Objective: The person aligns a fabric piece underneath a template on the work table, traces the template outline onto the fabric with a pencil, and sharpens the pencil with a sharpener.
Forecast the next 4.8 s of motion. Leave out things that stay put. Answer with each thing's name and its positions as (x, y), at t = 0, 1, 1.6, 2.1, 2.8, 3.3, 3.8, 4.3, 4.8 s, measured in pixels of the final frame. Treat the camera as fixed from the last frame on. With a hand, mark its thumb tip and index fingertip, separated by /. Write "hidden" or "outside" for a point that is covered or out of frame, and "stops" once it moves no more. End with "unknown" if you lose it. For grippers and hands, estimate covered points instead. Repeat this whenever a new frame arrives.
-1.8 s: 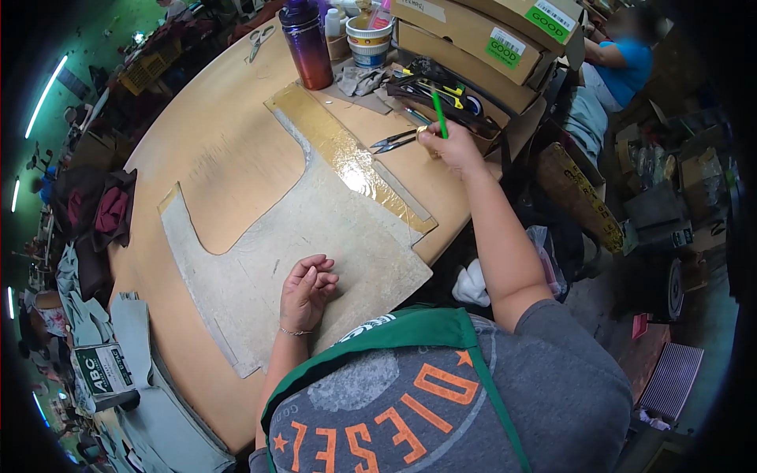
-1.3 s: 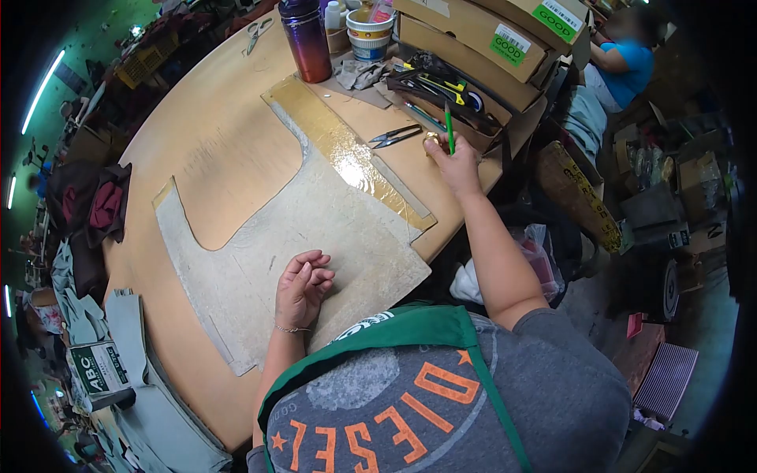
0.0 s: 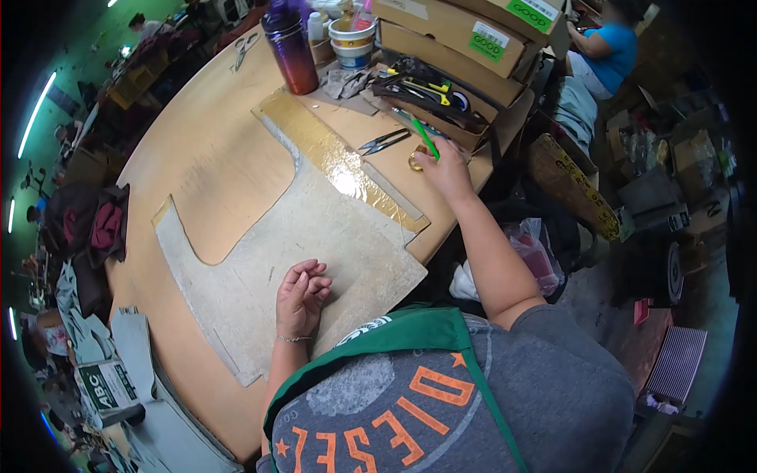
green pencil: (426, 138) (455, 103) (455, 98) (334, 214) (332, 231) (323, 244) (317, 255) (319, 267) (299, 247)
amber and black pencil sharpener: hidden hidden hidden (302, 262) (300, 275) (306, 288) (308, 286) (307, 288) (297, 289)
left hand: (303, 274)/(311, 263) (296, 269)/(310, 261) (298, 273)/(310, 264) (297, 273)/(292, 248) (306, 277)/(295, 256) (317, 287)/(288, 258) (318, 292)/(291, 256) (317, 295)/(295, 257) (296, 297)/(292, 271)
right hand: (421, 152)/(428, 145) (478, 115)/(477, 113) (465, 118)/(469, 98) (310, 266)/(300, 247) (313, 267)/(313, 252) (315, 279)/(318, 272) (310, 276)/(307, 270) (315, 279)/(303, 269) (304, 280)/(298, 273)

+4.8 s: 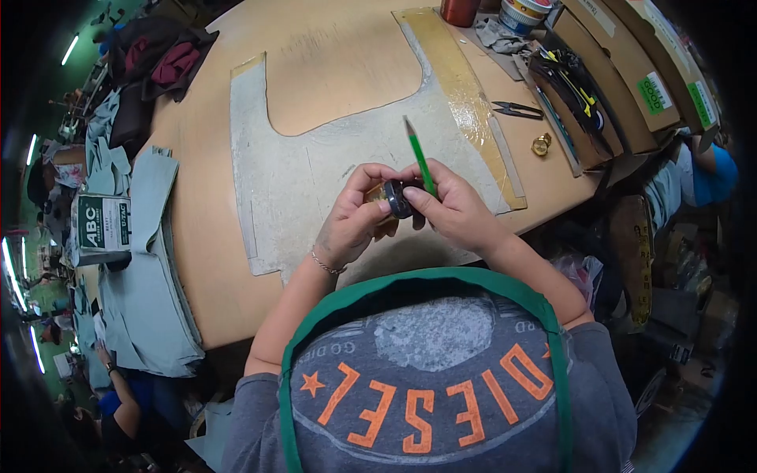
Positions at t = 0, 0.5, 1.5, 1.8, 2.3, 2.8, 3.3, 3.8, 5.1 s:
green pencil: (420, 158) (432, 152) (428, 196) (412, 204) (411, 200) (426, 183) (441, 165) (432, 164) (412, 202)
amber and black pencil sharpener: (393, 200) (394, 203) (371, 196) (385, 203) (381, 194) (418, 222) (377, 192) (394, 211) (389, 207)
left hand: (390, 208)/(396, 178) (418, 230)/(407, 179) (396, 211)/(381, 176) (401, 214)/(391, 184) (405, 214)/(395, 185) (390, 238)/(410, 256) (385, 206)/(385, 149) (403, 226)/(399, 154) (392, 215)/(402, 160)
right hand: (408, 195)/(401, 184) (412, 190)/(409, 184) (456, 207)/(448, 173) (441, 213)/(425, 190) (432, 211)/(424, 199) (431, 241)/(437, 259) (457, 173)/(459, 188) (448, 171)/(462, 179) (435, 213)/(428, 200)

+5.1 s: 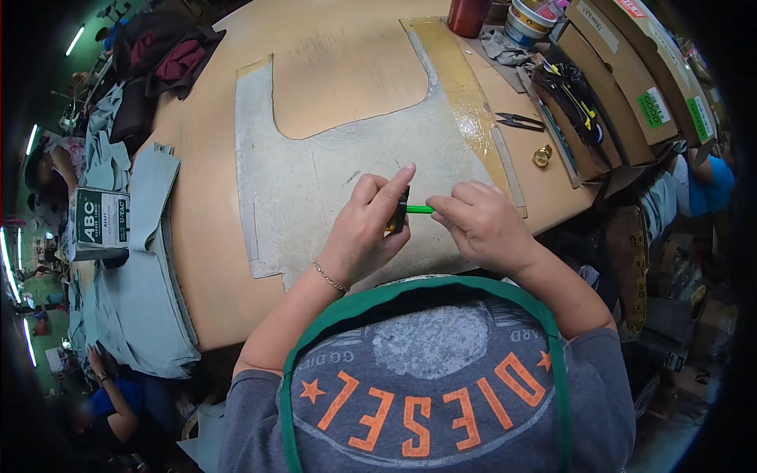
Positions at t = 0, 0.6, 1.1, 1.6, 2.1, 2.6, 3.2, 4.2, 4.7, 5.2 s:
green pencil: (420, 209) (445, 202) (443, 195) (435, 198) (426, 208) (463, 187) (444, 180) (449, 180) (413, 201) (622, 139)
amber and black pencil sharpener: (397, 213) (387, 204) (393, 207) (395, 208) (402, 215) (361, 192) (404, 219) (409, 216) (418, 217) (611, 135)
left hand: (400, 221)/(412, 167) (401, 218)/(389, 164) (414, 228)/(407, 187) (414, 224)/(405, 183) (411, 222)/(420, 190) (376, 201)/(375, 171) (415, 236)/(412, 166) (422, 232)/(409, 163) (431, 247)/(416, 177) (355, 225)/(343, 180)
right hand: (442, 220)/(435, 208) (462, 204)/(461, 211) (465, 207)/(466, 195) (466, 213)/(464, 206) (448, 221)/(444, 211) (478, 194)/(469, 200) (461, 192)/(465, 189) (425, 216)/(434, 197) (413, 229)/(418, 200) (611, 142)/(623, 129)

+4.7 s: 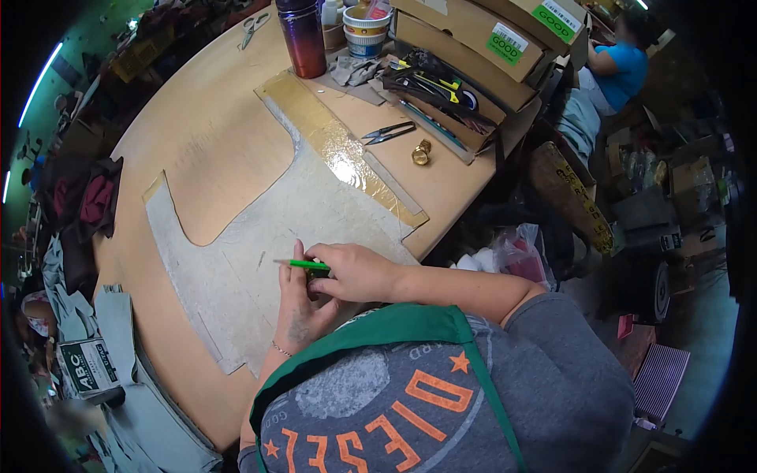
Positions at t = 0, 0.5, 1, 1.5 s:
green pencil: (306, 264) (482, 95) (328, 239) (307, 281)
amber and black pencil sharpener: (317, 274) (470, 99) hidden hidden
left hand: (342, 294)/(298, 242) (274, 302)/(246, 271) (254, 315)/(244, 297) (288, 296)/(278, 279)
right hand: (316, 287)/(311, 260) (473, 105)/(479, 85) (335, 243)/(336, 243) (308, 296)/(322, 292)

